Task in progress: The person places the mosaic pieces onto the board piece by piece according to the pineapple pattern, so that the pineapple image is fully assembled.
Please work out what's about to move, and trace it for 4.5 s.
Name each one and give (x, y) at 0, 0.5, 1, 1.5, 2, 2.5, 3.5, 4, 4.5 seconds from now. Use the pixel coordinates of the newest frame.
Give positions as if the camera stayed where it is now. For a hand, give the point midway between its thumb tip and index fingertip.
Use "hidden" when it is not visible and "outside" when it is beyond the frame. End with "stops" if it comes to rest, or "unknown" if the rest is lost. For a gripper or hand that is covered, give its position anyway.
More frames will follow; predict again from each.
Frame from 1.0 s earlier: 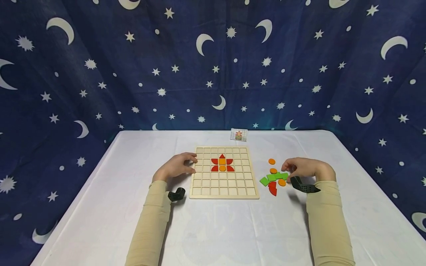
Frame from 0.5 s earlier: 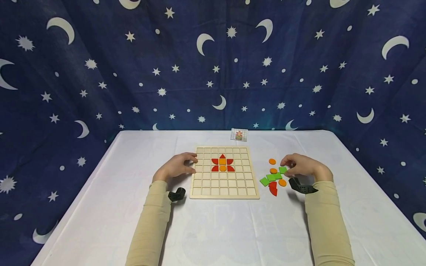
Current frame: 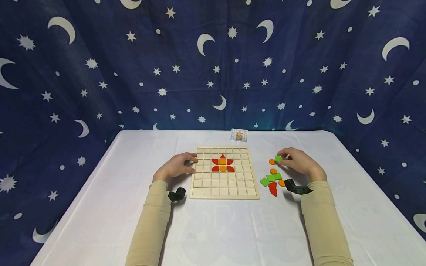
green square tile: (278, 159) (258, 157) (236, 170) (224, 175) stops
right hand: (280, 161) (260, 157) (236, 170) (224, 176) (224, 177) (245, 165) (281, 177) (282, 179) (277, 173)

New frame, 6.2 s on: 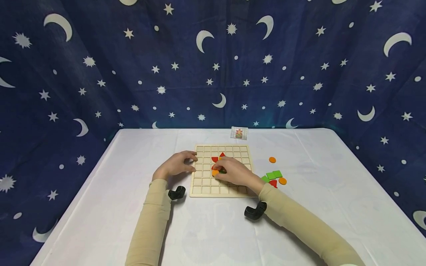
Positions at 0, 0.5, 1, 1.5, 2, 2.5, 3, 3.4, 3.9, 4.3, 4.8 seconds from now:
orange round tile: (272, 160) (272, 160) (272, 160) (272, 160) (272, 159) (272, 159) (250, 164) (236, 171) (232, 174) stops
right hand: (215, 175) (215, 175) (247, 158) (271, 156) (274, 161) (273, 160) (251, 163) (236, 171) (233, 175) (246, 166) (275, 167)

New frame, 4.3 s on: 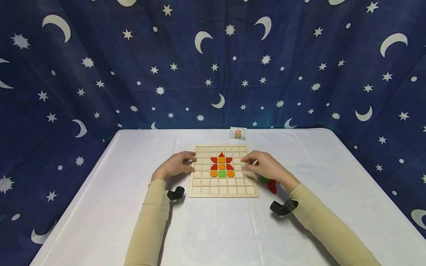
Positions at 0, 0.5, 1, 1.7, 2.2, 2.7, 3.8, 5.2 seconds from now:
orange round tile: (281, 181) (281, 181) (281, 181) (281, 180) (282, 174) (262, 167) (223, 180) (222, 182)
right hand: (245, 166) (274, 166) (281, 175) (283, 181) (282, 176) (263, 168) (223, 182) (266, 162)

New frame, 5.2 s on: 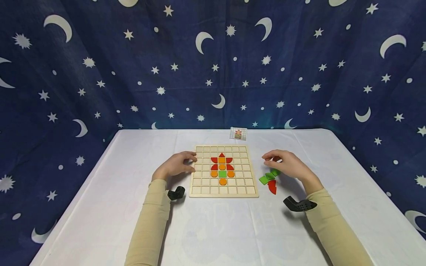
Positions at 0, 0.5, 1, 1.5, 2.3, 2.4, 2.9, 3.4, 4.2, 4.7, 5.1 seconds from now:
green square tile: (275, 172) (275, 172) (276, 173) (276, 172) (228, 175) (224, 177) (214, 181) stops
right hand: (266, 162) (275, 171) (276, 175) (276, 173) (227, 178) (223, 180) (215, 183) (216, 181) (268, 164) (273, 175) (272, 175)

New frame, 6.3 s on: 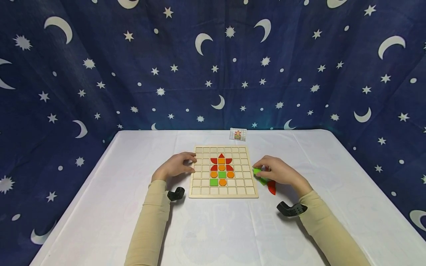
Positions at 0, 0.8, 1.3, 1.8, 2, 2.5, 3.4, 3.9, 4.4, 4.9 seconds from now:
green square tile: (256, 171) (232, 181) stops
green square tile: (264, 181) (264, 181) (264, 181) (264, 181) (264, 181) (264, 181) (263, 178) (257, 172) (228, 189) (223, 190)
right hand: (256, 173) (232, 184) (232, 184) (252, 171) (261, 170) (267, 180) (266, 180) (258, 175) (229, 190) (224, 192)

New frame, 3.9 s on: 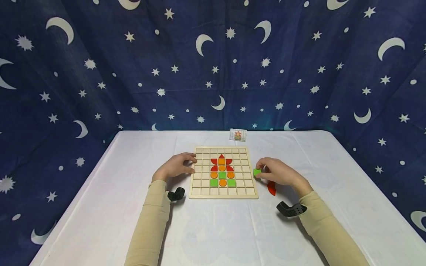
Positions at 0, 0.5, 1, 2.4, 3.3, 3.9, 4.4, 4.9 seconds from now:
green square tile: (257, 172) (228, 189) (223, 191) stops
red quarter-circle tile: (271, 185) (271, 185) (271, 185) (271, 185) (269, 183) (265, 179) (240, 189) (231, 191)
right hand: (258, 175) (229, 190) (224, 193) (274, 179) (270, 185) (267, 182) (242, 192) (233, 192)

